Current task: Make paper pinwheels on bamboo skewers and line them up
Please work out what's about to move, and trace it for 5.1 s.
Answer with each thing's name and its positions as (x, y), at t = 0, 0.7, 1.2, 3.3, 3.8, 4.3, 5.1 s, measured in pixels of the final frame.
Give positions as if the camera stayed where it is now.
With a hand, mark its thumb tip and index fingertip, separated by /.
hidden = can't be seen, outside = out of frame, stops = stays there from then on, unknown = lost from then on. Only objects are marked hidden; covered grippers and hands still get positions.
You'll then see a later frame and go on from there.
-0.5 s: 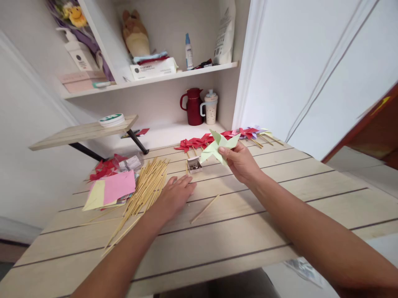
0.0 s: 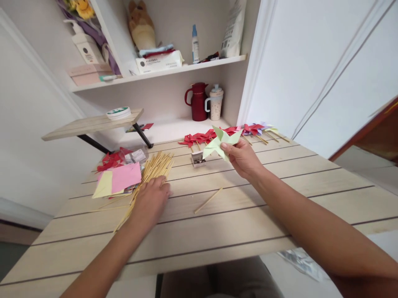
light green paper pinwheel: (221, 142) (222, 141) (221, 142) (222, 145) (217, 147) (219, 146) (215, 150)
short bamboo skewer: (208, 200) (206, 200) hidden (40, 278) hidden hidden hidden
left hand: (168, 192)/(168, 192) (195, 205)/(193, 210) (151, 181)/(147, 175) (51, 216)/(56, 206) (68, 243)/(60, 234) unknown
right hand: (220, 145)/(221, 140) (222, 143)/(223, 139) (220, 144)/(223, 141) (219, 147)/(223, 145) (217, 150)/(218, 146) (218, 149)/(221, 147) (215, 152)/(217, 149)

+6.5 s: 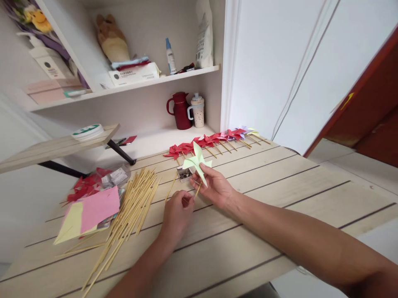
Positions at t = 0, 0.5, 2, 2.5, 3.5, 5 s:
light green paper pinwheel: (197, 162) (195, 166) (183, 192) (180, 192) (186, 201) (188, 197)
short bamboo skewer: (197, 192) (195, 191) (163, 186) (157, 191) (156, 195) (162, 184)
left hand: (193, 199)/(193, 203) (195, 199)/(198, 201) (176, 195)/(170, 185) (181, 195)/(179, 189) (181, 202)/(180, 198) (166, 185)/(175, 189)
right hand: (199, 164)/(199, 166) (196, 167)/(197, 170) (193, 187)/(187, 186) (190, 191)/(185, 187) (187, 194)/(187, 191) (191, 189)/(190, 188)

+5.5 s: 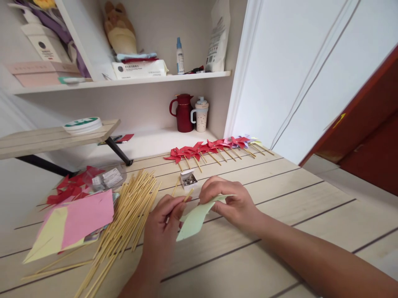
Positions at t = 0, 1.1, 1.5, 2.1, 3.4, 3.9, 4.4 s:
light green paper pinwheel: (198, 215) (195, 228) (194, 218) stops
short bamboo skewer: (183, 204) (165, 192) (184, 199) (190, 201) (193, 204) stops
left hand: (185, 204)/(190, 200) (168, 195)/(172, 188) (185, 205)/(187, 199) (189, 213)/(191, 202) (185, 213)/(193, 205) (185, 213)/(193, 205) (189, 211)/(194, 206)
right hand: (205, 204)/(202, 204) (203, 213)/(197, 217) (202, 205)/(199, 206) (205, 202)/(201, 204) stops

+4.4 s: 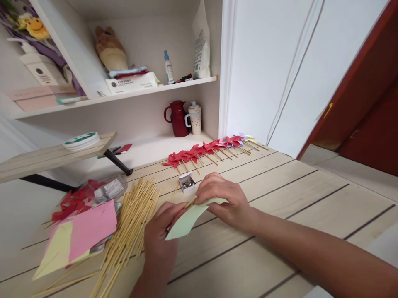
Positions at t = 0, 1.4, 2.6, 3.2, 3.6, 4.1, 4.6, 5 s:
light green paper pinwheel: (192, 216) (190, 215) (191, 217) (189, 218) (190, 219) (191, 222) (195, 227) (193, 217)
short bamboo skewer: (190, 204) (189, 203) (190, 205) (191, 206) (191, 208) (191, 211) (191, 213) (189, 206)
left hand: (186, 212)/(191, 207) (186, 213)/(188, 204) (175, 216)/(186, 204) (175, 216)/(183, 207) (168, 221)/(184, 216) (174, 228)/(185, 224) (179, 229)/(186, 213) (177, 211)/(182, 197)
right hand: (201, 202)/(197, 205) (198, 204)/(197, 205) (199, 205)/(197, 206) (199, 209)/(206, 204) (197, 209)/(197, 206) (200, 212)/(199, 208) (202, 204)/(199, 208) (202, 198)/(197, 203)

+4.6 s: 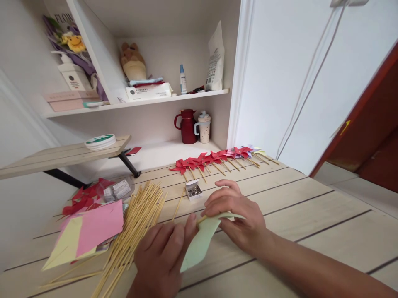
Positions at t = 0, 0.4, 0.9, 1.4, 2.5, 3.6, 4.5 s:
light green paper pinwheel: (204, 235) (201, 225) (203, 215) (207, 218) (191, 192) (169, 187) (181, 190)
short bamboo skewer: (201, 220) (198, 214) (196, 207) (198, 208) (178, 210) (177, 219) (186, 219)
left hand: (188, 235)/(195, 220) (186, 217)/(191, 204) (182, 213)/(190, 204) (184, 212)/(190, 211) (183, 208)/(187, 207) (178, 203)/(180, 205) (188, 207)/(191, 213)
right hand: (211, 213)/(208, 216) (211, 206)/(207, 211) (213, 201)/(210, 205) (215, 206)/(209, 204) (206, 198)/(206, 177) (187, 231)/(186, 223) (186, 232)/(189, 234)

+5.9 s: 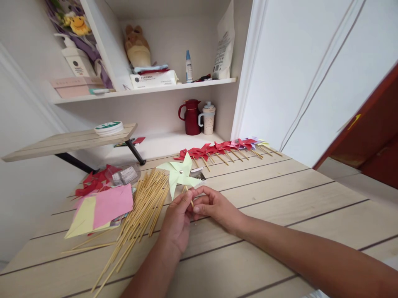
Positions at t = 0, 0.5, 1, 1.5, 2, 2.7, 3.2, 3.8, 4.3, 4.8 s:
light green paper pinwheel: (180, 173) (181, 174) (178, 173) (180, 172) (177, 173) (179, 173) (195, 156) (261, 133) (258, 137) (257, 138)
short bamboo skewer: (190, 198) (190, 197) (189, 196) (190, 195) (190, 197) (190, 192) (204, 175) (270, 145) (267, 146) (266, 146)
left hand: (195, 191)/(196, 191) (194, 191)/(197, 191) (195, 191)/(195, 190) (197, 191)/(196, 194) (194, 191)/(194, 193) (198, 190)/(196, 194) (200, 190)/(196, 186) (212, 201)/(210, 203) (216, 203)/(213, 206) (210, 208)/(212, 209)
right hand: (193, 210)/(192, 198) (193, 211)/(194, 200) (193, 206)/(195, 205) (191, 208)/(195, 208) (195, 198)/(196, 206) (192, 205)/(197, 205) (205, 185)/(207, 186) (275, 152)/(272, 154) stops

